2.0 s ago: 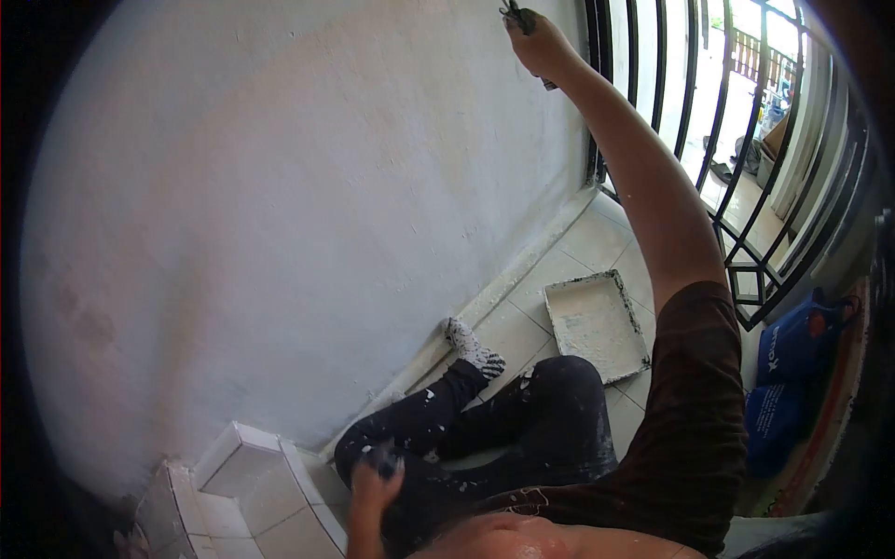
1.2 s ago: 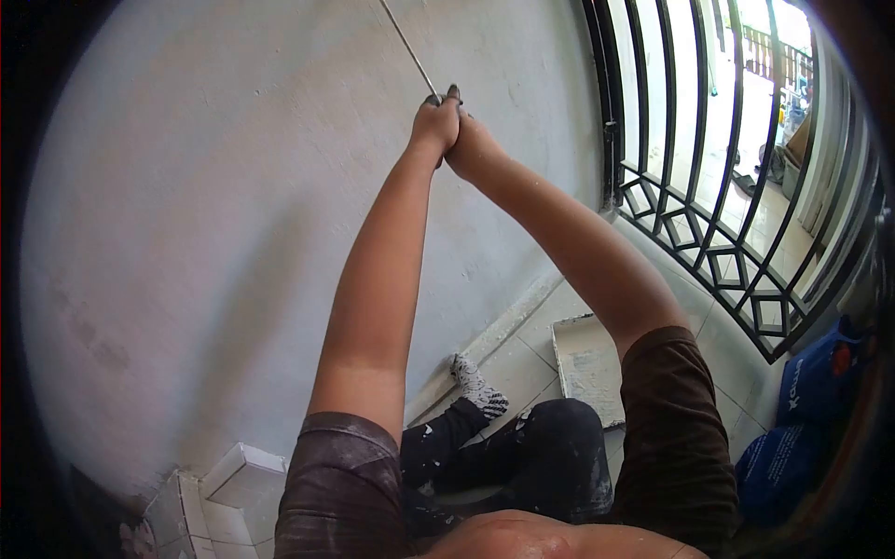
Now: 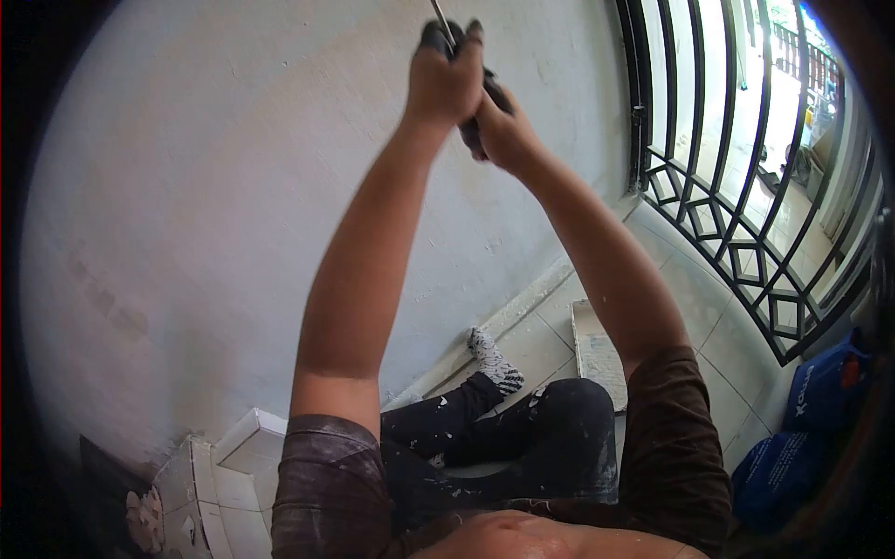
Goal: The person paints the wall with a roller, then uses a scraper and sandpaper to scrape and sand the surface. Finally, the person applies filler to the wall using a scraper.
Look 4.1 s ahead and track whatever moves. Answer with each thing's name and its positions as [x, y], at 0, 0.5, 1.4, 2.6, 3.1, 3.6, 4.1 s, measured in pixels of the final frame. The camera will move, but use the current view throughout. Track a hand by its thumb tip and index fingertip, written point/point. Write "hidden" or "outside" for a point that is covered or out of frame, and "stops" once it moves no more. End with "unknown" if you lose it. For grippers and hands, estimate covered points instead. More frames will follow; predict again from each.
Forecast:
long-handled paint roller: [442, 20] [402, 31] [488, 97] [534, 158] [497, 35] [495, 177] [494, 121]
left hand: [476, 29]/[467, 49] [434, 57]/[439, 77] [536, 190]/[541, 196] [581, 231]/[581, 231] [516, 51]/[514, 66] [534, 250]/[531, 251] [540, 189]/[538, 197]
right hand: [466, 86]/[462, 111] [437, 98]/[443, 126] [532, 231]/[523, 247] [578, 258]/[578, 268] [515, 84]/[522, 115] [529, 280]/[530, 281] [539, 220]/[538, 234]

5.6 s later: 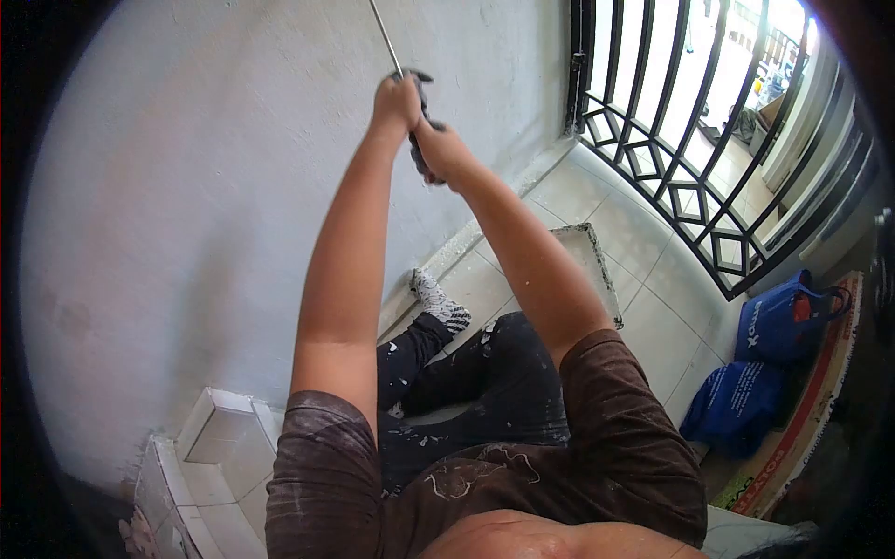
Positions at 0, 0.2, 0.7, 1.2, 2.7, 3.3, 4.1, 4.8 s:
long-handled paint roller: [386, 38] [405, 129] [417, 235] [422, 233] [465, 232] [469, 266] [533, 292] [584, 313]
left hand: [413, 82]/[424, 92] [437, 187]/[448, 197] [458, 302]/[462, 307] [349, 388]/[332, 373] [362, 351]/[350, 360] [361, 355]/[354, 354] [368, 368]/[358, 369] [181, 533]/[177, 540]
right hand: [413, 118]/[420, 150] [439, 228]/[444, 246] [462, 331]/[469, 338] [456, 334]/[468, 332] [455, 332]/[465, 336] [469, 370]/[466, 374] [577, 346]/[585, 349] [605, 385]/[612, 393]

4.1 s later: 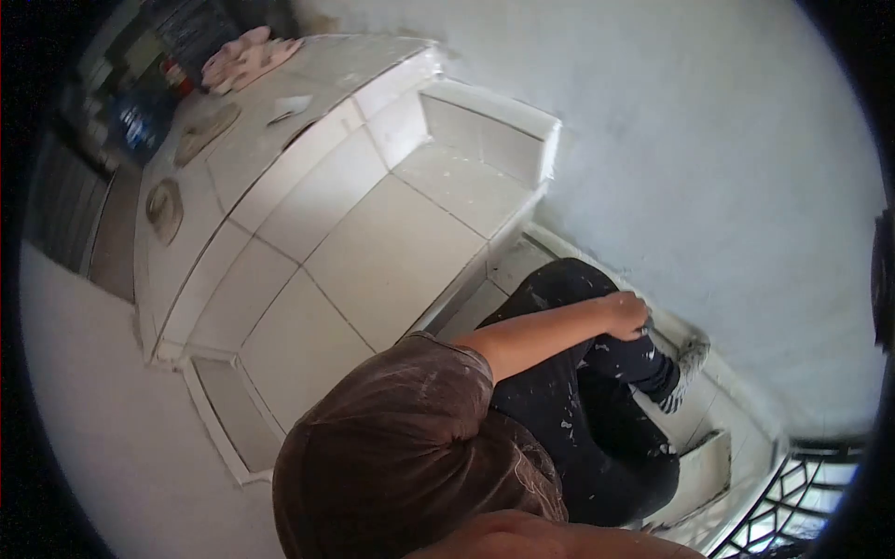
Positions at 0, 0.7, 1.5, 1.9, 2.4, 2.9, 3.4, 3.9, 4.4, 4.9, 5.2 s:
long-handled paint roller: [693, 470] [666, 513] [634, 520] [624, 520] [681, 489] stops
wide metal scraper with dark handle: [288, 109] [289, 100] [277, 79] [283, 101] [588, 251] [725, 385] [739, 307] [741, 308] stops
left hand: [637, 336]/[630, 319] [302, 112]/[286, 106] [320, 119]/[306, 122] [308, 114]/[294, 113] [602, 261]/[609, 244] [692, 378]/[695, 367] [665, 371]/[674, 355] stops
right hand: [648, 524]/[640, 527] [609, 553]/outside [576, 557]/outside [569, 553]/outside [677, 492]/[689, 490] [717, 380]/[728, 375] [730, 309]/[746, 301] [733, 312]/[742, 305] [743, 307]/[754, 299] stops

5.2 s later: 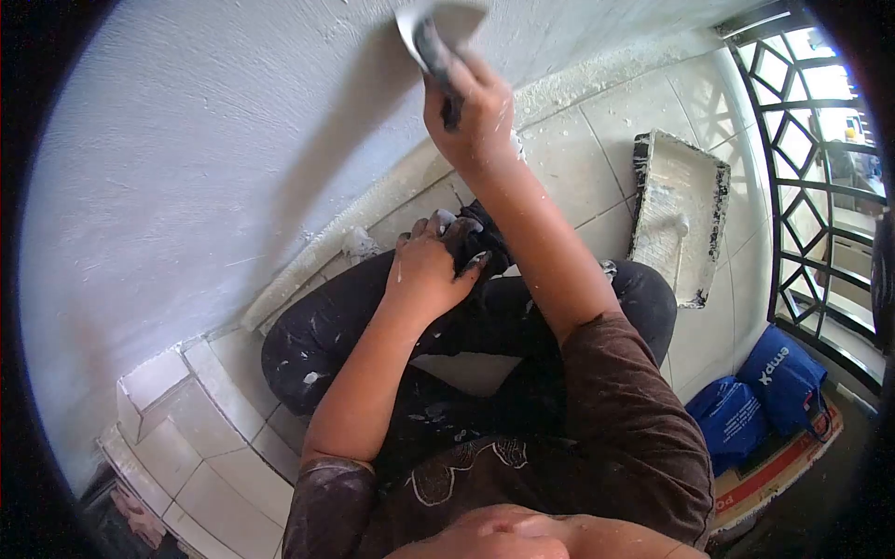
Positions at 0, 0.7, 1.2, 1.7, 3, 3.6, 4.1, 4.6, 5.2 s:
wide metal scraper with dark handle: [439, 50] [438, 76] [453, 56] [441, 39] [447, 67] [444, 77] [443, 59] [442, 61] [451, 50]
right hand: [436, 77]/[421, 41] [431, 96]/[422, 62] [453, 72]/[437, 42] [446, 75]/[425, 42] [448, 80]/[430, 55] [441, 87]/[424, 57] [433, 83]/[417, 53] [437, 84]/[420, 56] [437, 67]/[432, 39]

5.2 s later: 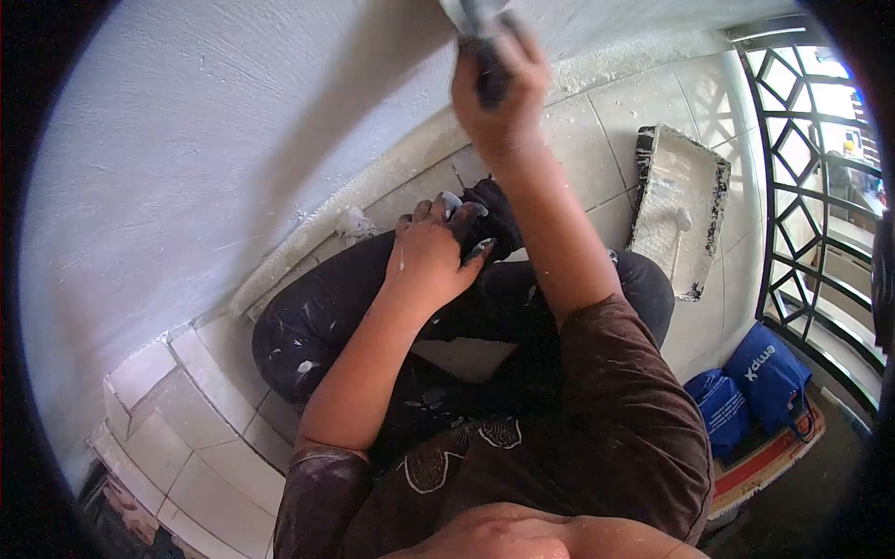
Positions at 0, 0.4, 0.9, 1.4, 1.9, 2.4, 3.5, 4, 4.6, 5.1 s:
wide metal scraper with dark handle: [481, 25] [504, 28] [490, 27] [471, 55] [459, 28] [478, 40] [476, 26] [448, 36] [415, 60] [448, 38]
right hand: [462, 42]/[463, 12] [495, 27]/[487, 11] [473, 49]/[471, 22] [468, 64]/[457, 42] [450, 60]/[439, 30] [464, 39]/[450, 14] [452, 56]/[449, 23] [447, 59]/[450, 22] [417, 83]/[419, 37] [437, 69]/[427, 35]

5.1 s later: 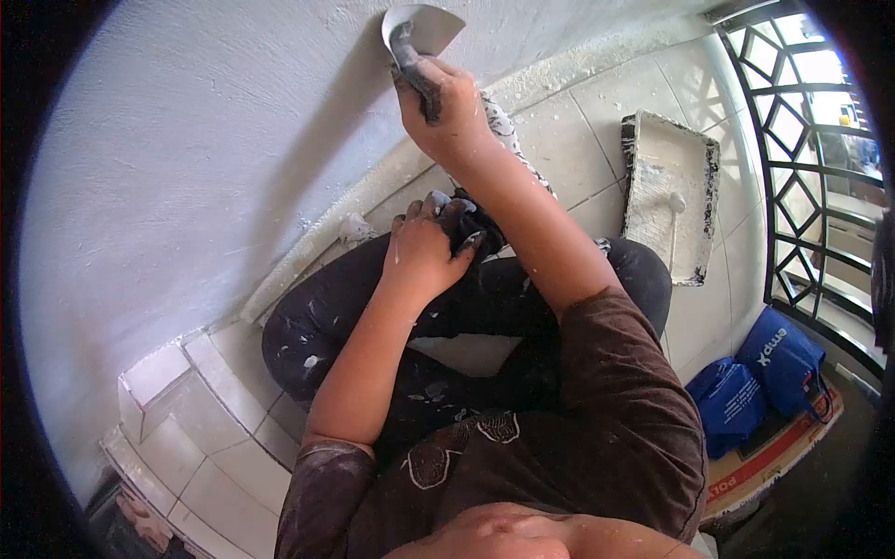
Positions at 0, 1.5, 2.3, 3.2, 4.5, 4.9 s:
wide metal scraper with dark handle: [415, 50] [300, 219] outside outside outside outside
left hand: [470, 243]/[452, 206] [460, 231]/[452, 213] [493, 245]/[451, 196] stops
right hand: [409, 78]/[396, 50] [339, 216]/[282, 237] outside outside outside outside

